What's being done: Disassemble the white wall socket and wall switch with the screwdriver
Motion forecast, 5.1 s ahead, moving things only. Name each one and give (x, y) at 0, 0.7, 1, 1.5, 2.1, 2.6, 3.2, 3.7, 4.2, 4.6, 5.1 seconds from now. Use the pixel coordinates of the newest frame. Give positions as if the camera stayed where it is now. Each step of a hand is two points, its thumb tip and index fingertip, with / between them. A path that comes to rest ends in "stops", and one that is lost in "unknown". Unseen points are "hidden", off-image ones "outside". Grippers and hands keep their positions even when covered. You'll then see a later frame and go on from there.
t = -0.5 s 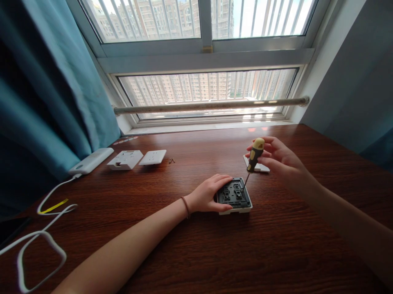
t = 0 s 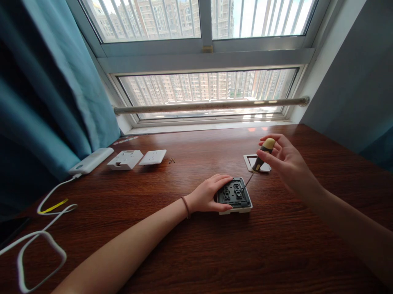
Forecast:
yellow and black screwdriver: (258, 163) (260, 165) (266, 165) (273, 205) (273, 209) (272, 209) (273, 209) (272, 210) (273, 210) (273, 210) (276, 208)
small metal screw: hidden hidden hidden hidden hidden hidden (247, 178) (173, 160) (174, 161) (172, 162) (168, 163)
left hand: (232, 211)/(236, 179) (231, 211)/(236, 179) (232, 210)/(236, 179) (236, 199)/(238, 183) (244, 193)/(245, 190) (246, 191)/(245, 191) (244, 176)/(243, 177) (177, 153)/(178, 156) (175, 157)/(176, 160) (182, 154)/(185, 149) (233, 212)/(228, 171)
right hand: (258, 154)/(262, 142) (255, 158)/(262, 136) (265, 153)/(266, 135) (248, 190)/(250, 182) (246, 196)/(248, 186) (246, 195)/(247, 187) (247, 195)/(248, 188) (246, 196)/(249, 189) (246, 196)/(249, 189) (246, 195)/(249, 188) (250, 186)/(247, 179)

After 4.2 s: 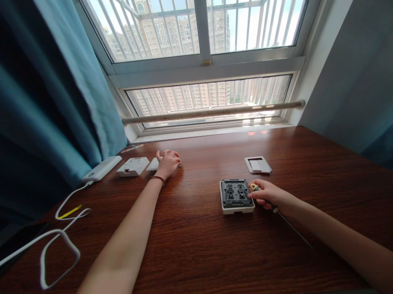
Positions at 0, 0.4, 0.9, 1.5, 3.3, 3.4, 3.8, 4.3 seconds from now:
yellow and black screwdriver: (274, 208) (274, 208) (276, 206) (273, 207) (272, 209) (272, 208) (275, 208) (277, 233)
white switch back box: (238, 210) (238, 210) (241, 210) (245, 209) hidden (210, 175) (219, 191) (236, 198)
left hand: (180, 162)/(181, 165) (187, 158)/(189, 154) (236, 211)/(230, 173) (235, 211)/(227, 177) unknown
right hand: (248, 196)/(250, 189) (248, 195)/(250, 188) (251, 186)/(248, 180) (249, 186)/(248, 184) (246, 192)/(252, 194) (246, 191)/(251, 194) (249, 185)/(251, 187) (247, 215)/(246, 214)

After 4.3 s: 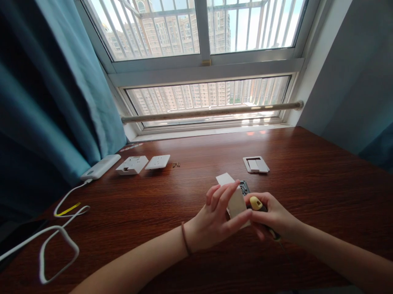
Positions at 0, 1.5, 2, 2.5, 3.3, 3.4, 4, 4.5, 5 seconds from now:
yellow and black screwdriver: (272, 230) (269, 226) (269, 220) (285, 173) (278, 165) (277, 166) hidden hidden (280, 176)
dark grey switch mechanism: (244, 189) (244, 189) (244, 189) (244, 189) (237, 191) (236, 192) (235, 193) (233, 192) (237, 192)
white switch back box: (232, 196) hidden hidden (114, 186) stops
white switch rocker: (253, 165) (253, 165) (253, 165) (253, 165) (253, 165) (253, 165) (253, 164) (248, 165) (233, 191)
right hand: (243, 213)/(243, 212) (248, 193)/(249, 198) (253, 185)/(252, 192) (272, 160)/(271, 155) (273, 165)/(272, 161) (271, 165)/(272, 160) (255, 172)/(252, 158) (246, 176)/(246, 155) (234, 204)/(232, 175)

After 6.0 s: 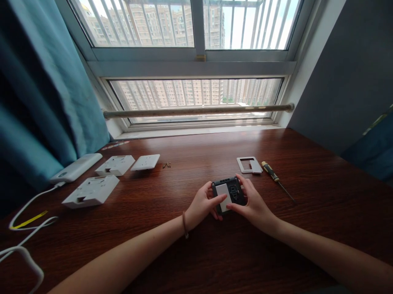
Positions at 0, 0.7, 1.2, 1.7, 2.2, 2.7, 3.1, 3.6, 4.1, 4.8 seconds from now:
right hand: (229, 204)/(235, 176) (228, 207)/(234, 178) (228, 207)/(234, 177) (226, 209)/(234, 178) (226, 209)/(233, 180) (226, 204)/(230, 191) (226, 205)/(232, 191) (225, 210)/(230, 186) stops

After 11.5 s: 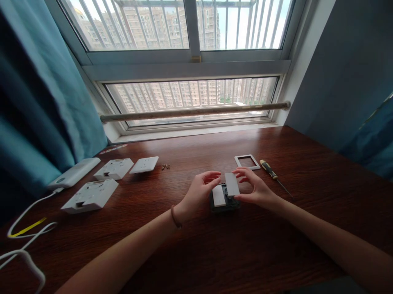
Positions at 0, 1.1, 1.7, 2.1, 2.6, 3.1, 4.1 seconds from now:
white switch rocker: (232, 185) (229, 193) (231, 194) (230, 194) (229, 192) (228, 194) (226, 189)
white square switch frame: (246, 163) (246, 163) (246, 163) (246, 163) (246, 163) (246, 163) (225, 184)
left hand: (223, 179)/(225, 177) (217, 211)/(232, 196) (219, 212)/(235, 196) (220, 214)/(233, 195) (219, 220)/(231, 205) (207, 184)/(212, 179) (219, 205)/(212, 172)
right hand: (236, 199)/(232, 175) (232, 197)/(230, 182) (230, 192)/(231, 184) (231, 191)/(232, 184) (232, 196)/(231, 184) (249, 171)/(245, 170) (232, 199)/(224, 198)

